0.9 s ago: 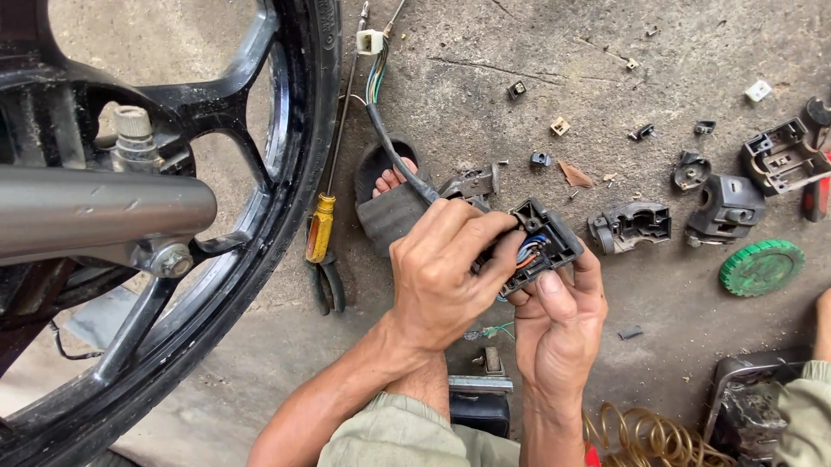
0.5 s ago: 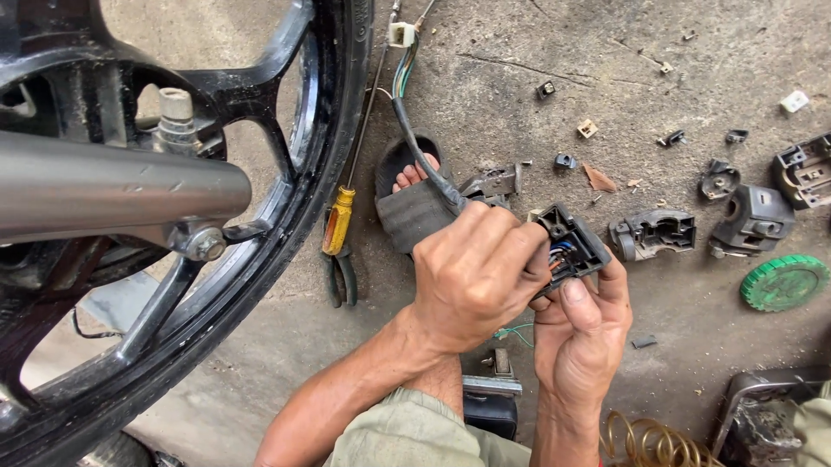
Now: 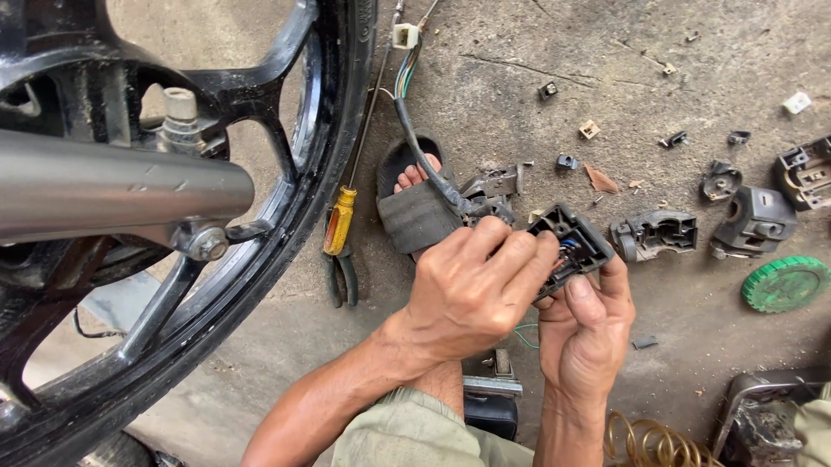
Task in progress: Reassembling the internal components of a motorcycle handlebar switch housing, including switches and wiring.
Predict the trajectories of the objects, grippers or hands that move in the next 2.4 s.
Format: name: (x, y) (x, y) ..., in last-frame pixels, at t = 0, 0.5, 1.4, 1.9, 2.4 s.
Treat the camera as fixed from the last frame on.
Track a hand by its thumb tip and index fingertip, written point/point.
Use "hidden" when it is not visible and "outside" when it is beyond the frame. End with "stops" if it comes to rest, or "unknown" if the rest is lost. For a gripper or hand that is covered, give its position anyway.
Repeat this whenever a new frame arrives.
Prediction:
black switch housing with wiring harness: (567, 249) (585, 245) (656, 276) (658, 260) (657, 256)
left hand: (544, 251)/(548, 240) (546, 265)/(574, 230) (359, 241)/(368, 203) unknown
right hand: (574, 287)/(591, 241) (573, 243)/(578, 221) (647, 266)/(656, 238) (635, 250)/(670, 234) (635, 248)/(670, 234)

